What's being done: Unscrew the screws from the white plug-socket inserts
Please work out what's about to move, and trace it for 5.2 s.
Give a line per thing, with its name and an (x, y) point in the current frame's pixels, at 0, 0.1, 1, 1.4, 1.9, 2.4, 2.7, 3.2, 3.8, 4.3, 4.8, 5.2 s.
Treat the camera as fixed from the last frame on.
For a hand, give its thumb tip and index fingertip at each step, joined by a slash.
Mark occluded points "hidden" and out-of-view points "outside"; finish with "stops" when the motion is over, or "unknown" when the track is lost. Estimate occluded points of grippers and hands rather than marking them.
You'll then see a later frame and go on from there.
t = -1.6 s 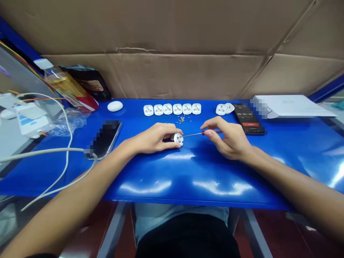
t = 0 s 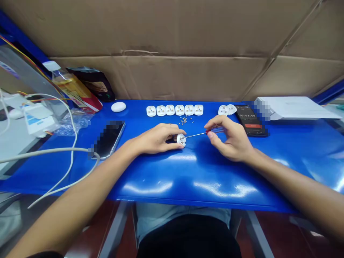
red-handled screwdriver: (206, 133) (206, 133) (205, 133) (204, 132) (207, 121) (207, 120) (209, 120) (205, 133) stops
left hand: (185, 148)/(188, 137) (184, 148)/(188, 137) (184, 148)/(188, 137) (184, 147)/(188, 136) (186, 139)/(187, 126) (189, 134)/(191, 122) (186, 135)/(187, 123) (185, 150)/(185, 140) (185, 148)/(187, 141) (182, 146)/(187, 136) stops
right hand: (207, 134)/(206, 130) (206, 135)/(206, 129) (208, 130)/(207, 128) (207, 131)/(206, 129) (210, 120)/(207, 119) (211, 119)/(206, 119) (214, 117)/(210, 119) (211, 128)/(207, 133) (206, 127)/(206, 131) (204, 130)/(201, 132) (202, 133)/(203, 132) (202, 133)/(202, 129)

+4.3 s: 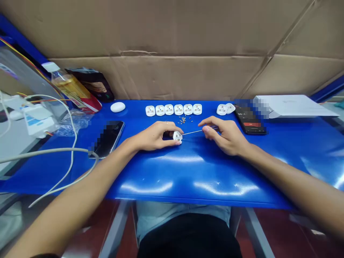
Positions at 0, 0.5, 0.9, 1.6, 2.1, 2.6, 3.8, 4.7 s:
red-handled screwdriver: (202, 130) (202, 130) (202, 131) (202, 130) (203, 130) (203, 131) (202, 132) (204, 121)
left hand: (181, 144)/(186, 135) (181, 146)/(185, 137) (181, 145)/(186, 136) (181, 144)/(186, 136) (182, 144)/(186, 136) (182, 145)/(186, 136) (181, 145)/(186, 136) (182, 135)/(186, 130)
right hand: (202, 128)/(200, 131) (201, 132)/(202, 130) (201, 132)/(200, 128) (205, 129)/(202, 127) (205, 133)/(201, 126) (205, 129)/(202, 124) (203, 132)/(201, 132) (207, 122)/(202, 122)

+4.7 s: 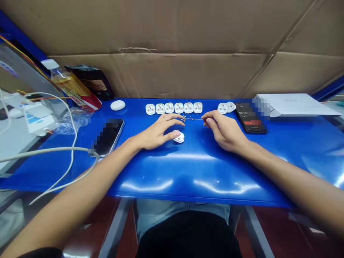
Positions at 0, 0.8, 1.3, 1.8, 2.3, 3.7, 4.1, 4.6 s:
red-handled screwdriver: (204, 120) (206, 122) (203, 134) stops
left hand: (182, 133)/(185, 128) (182, 138)/(184, 124) (180, 148)/(182, 136) (181, 146)/(184, 136) (182, 147)/(184, 139) (181, 144)/(184, 136) stops
right hand: (207, 120)/(202, 120) (212, 120)/(205, 122) (207, 134)/(201, 136) (207, 135)/(200, 137) (202, 132)/(198, 131) (204, 133)/(201, 130) (203, 133)/(201, 129) (205, 130)/(203, 128)

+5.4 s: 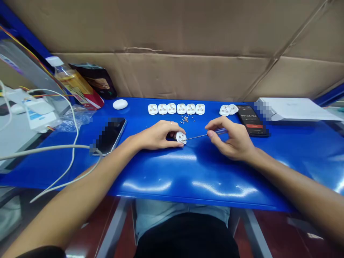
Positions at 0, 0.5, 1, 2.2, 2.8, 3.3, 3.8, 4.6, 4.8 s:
red-handled screwdriver: (206, 135) (207, 134) (207, 135) (210, 118) (224, 116) (216, 136) stops
white plug-socket insert: (181, 138) (182, 138) (182, 139) (182, 139) (188, 131) hidden hidden (213, 107) (212, 108)
left hand: (184, 146)/(187, 138) (185, 147)/(188, 138) (184, 150)/(188, 134) (187, 129)/(191, 123) (192, 127)/(188, 128) unknown
right hand: (209, 134)/(207, 130) (208, 135)/(207, 131) (208, 133)/(208, 129) (213, 118)/(209, 116) (228, 104)/(229, 102) (213, 125)/(208, 119) (211, 125)/(206, 120) (210, 125)/(205, 122) (210, 126)/(205, 123)

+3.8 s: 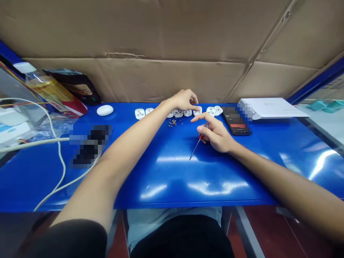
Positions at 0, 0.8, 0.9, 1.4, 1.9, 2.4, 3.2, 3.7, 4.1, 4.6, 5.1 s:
red-handled screwdriver: (200, 138) (200, 139) (199, 139) (198, 141) (196, 138) (193, 136) (191, 134) (191, 134) (191, 133) (193, 136) (193, 137)
white plug-socket insert: (211, 111) (211, 111) (211, 111) (211, 113) (175, 131) (167, 138) (169, 139) (169, 139) (169, 137) (171, 140) (172, 140)
right hand: (196, 128)/(192, 123) (196, 128)/(191, 126) (195, 129)/(191, 126) (194, 131)/(190, 128) (191, 131)/(197, 133) (192, 133)/(195, 134) (191, 134)/(193, 134) (191, 133)/(192, 134) (193, 130)/(191, 130) (194, 136)/(190, 133) (193, 135)/(188, 134)

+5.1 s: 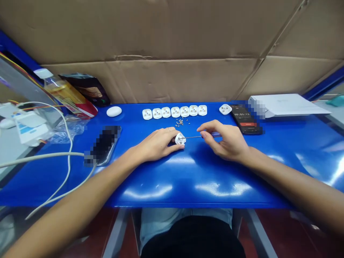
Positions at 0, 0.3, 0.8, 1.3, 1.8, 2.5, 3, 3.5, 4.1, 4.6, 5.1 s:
red-handled screwdriver: (203, 136) (201, 137) (201, 136) (201, 136) (202, 136) (202, 136) (201, 135) (201, 134) (201, 135) (201, 123) (200, 124)
white plug-socket insert: (181, 140) (179, 139) (179, 139) (180, 139) (180, 141) (179, 141) (179, 140) (178, 138) (178, 138) (177, 134) (177, 134)
left hand: (185, 147)/(179, 144) (184, 146)/(180, 143) (185, 146)/(181, 143) (184, 147)/(181, 143) (184, 149)/(183, 143) (184, 149)/(183, 143) (183, 148)/(182, 142) (184, 145)/(180, 143) (184, 145)/(181, 141) (181, 137)/(179, 127) (184, 137)/(186, 126)
right hand: (202, 134)/(197, 133) (202, 142)/(195, 137) (202, 138)/(199, 135) (204, 138)/(200, 134) (205, 139)/(202, 134) (205, 138)/(204, 133) (203, 138)/(201, 131) (202, 135)/(201, 130) (202, 135)/(200, 135) (204, 122)/(199, 123) (202, 123)/(196, 124)

